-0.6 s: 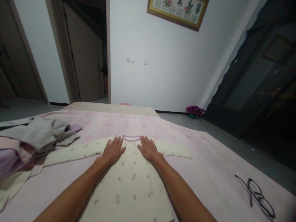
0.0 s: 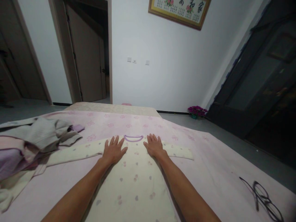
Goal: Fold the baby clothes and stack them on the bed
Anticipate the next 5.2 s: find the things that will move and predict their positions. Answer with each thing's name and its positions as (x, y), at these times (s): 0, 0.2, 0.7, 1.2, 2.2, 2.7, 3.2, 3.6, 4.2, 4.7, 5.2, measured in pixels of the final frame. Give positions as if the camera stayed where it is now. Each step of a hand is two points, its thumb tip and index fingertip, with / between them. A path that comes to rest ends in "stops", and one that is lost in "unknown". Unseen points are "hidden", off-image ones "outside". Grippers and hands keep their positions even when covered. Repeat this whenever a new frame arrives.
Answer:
left hand: (126, 148)/(123, 139) (126, 148)/(123, 139) (124, 162)/(122, 151) (109, 205)/(118, 182) (79, 164)/(81, 155) (62, 154)/(58, 151) (78, 149)/(81, 142) (95, 176)/(96, 174) (86, 203)/(84, 207) (111, 204)/(110, 204) (122, 141)/(121, 143)
right hand: (144, 143)/(147, 136) (140, 147)/(143, 139) (132, 156)/(137, 146) (127, 188)/(129, 168) outside/(113, 194) outside/(114, 194) outside/(115, 194) (120, 165)/(122, 162) (127, 138)/(128, 139) (146, 123)/(146, 123) (137, 141)/(133, 139)

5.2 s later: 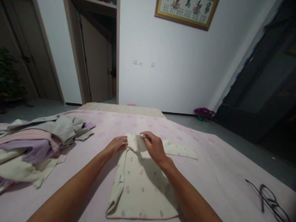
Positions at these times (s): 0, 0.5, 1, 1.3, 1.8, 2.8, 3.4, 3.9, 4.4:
left hand: (130, 138)/(129, 140) (130, 140)/(129, 139) (114, 191)/(120, 180) outside/(127, 193) (113, 217)/(124, 208) (131, 144)/(129, 136) (138, 166)/(138, 154) stops
right hand: (144, 138)/(140, 136) (124, 182)/(120, 179) (132, 171)/(126, 171) (128, 178)/(124, 176) (123, 185)/(121, 182) outside/(108, 186) outside (146, 195)/(145, 172) (157, 149)/(160, 143)

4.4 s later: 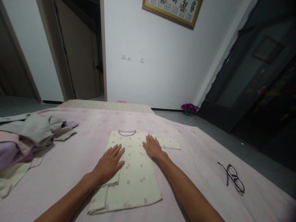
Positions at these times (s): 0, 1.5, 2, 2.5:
cream patterned baby shirt with purple collar: (129, 165) (130, 166) (126, 166) (120, 166)
left hand: (123, 162)/(124, 150) (128, 141)/(128, 139) (115, 129)/(116, 127) (107, 124)/(109, 123)
right hand: (144, 143)/(147, 137) (142, 134)/(140, 130) (149, 153)/(146, 144) (129, 169)/(129, 154)

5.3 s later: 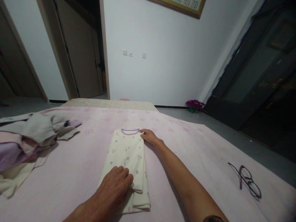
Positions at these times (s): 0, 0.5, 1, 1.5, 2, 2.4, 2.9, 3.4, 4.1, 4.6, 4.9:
cream patterned baby shirt with purple collar: (127, 163) (127, 162) (127, 161) (127, 161) (125, 166) (125, 166) (125, 166) (125, 167) (126, 161) (127, 149) (126, 150)
left hand: (123, 186)/(128, 187) (136, 207)/(139, 196) (138, 194)/(139, 194) (137, 198)/(139, 194) (123, 166)/(125, 156) (118, 201)/(125, 173) (92, 182)/(105, 177) (101, 180)/(110, 179) (106, 169)/(111, 168) (110, 149)/(112, 146) (108, 150)/(109, 141)
right hand: (142, 136)/(139, 132) (141, 135)/(139, 131) (140, 132)/(139, 132) (139, 135)/(137, 135) (127, 150)/(127, 139) (125, 187)/(124, 164) (146, 186)/(138, 182) (143, 185)/(135, 180) (145, 175)/(137, 166) (142, 143)/(140, 144) (141, 144)/(141, 138)

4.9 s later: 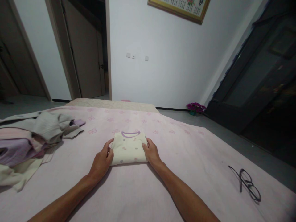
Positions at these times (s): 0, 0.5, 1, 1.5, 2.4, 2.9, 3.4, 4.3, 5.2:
cream patterned baby shirt with purple collar: (129, 150) (130, 148) (130, 149) (129, 148) (128, 140) (129, 141) (127, 140) (153, 125) (160, 126)
left hand: (112, 149)/(113, 140) (114, 147)/(116, 139) (124, 152)/(126, 142) (107, 161)/(119, 147) (112, 138)/(112, 141) (123, 145)/(125, 135) (120, 146)/(124, 141) (116, 152)/(120, 149) (117, 155)/(122, 154)
right hand: (143, 144)/(143, 139) (144, 143)/(146, 135) (134, 150)/(134, 139) (147, 163)/(139, 149) (144, 137)/(142, 137) (135, 140)/(135, 131) (135, 151)/(133, 144) (158, 125)/(156, 124) (161, 126)/(161, 124)

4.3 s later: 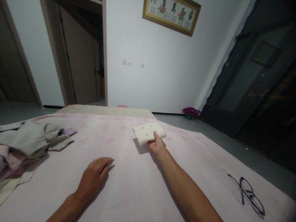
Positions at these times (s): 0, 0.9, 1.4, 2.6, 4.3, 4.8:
cream patterned baby shirt with purple collar: (149, 133) (156, 133) (156, 133) (157, 136) stops
light gray baby garment: (31, 138) (31, 138) (31, 138) (31, 138) (13, 138) (78, 153)
left hand: (108, 166)/(113, 162) (110, 168)/(116, 167) (109, 169)/(115, 168) (108, 179)/(115, 168) (60, 141)/(61, 133) outside
right hand: (154, 132)/(153, 131) (158, 133)/(158, 131) (155, 132)/(154, 132) (126, 174)/(128, 161) (126, 181)/(127, 167) (132, 173)/(130, 166)

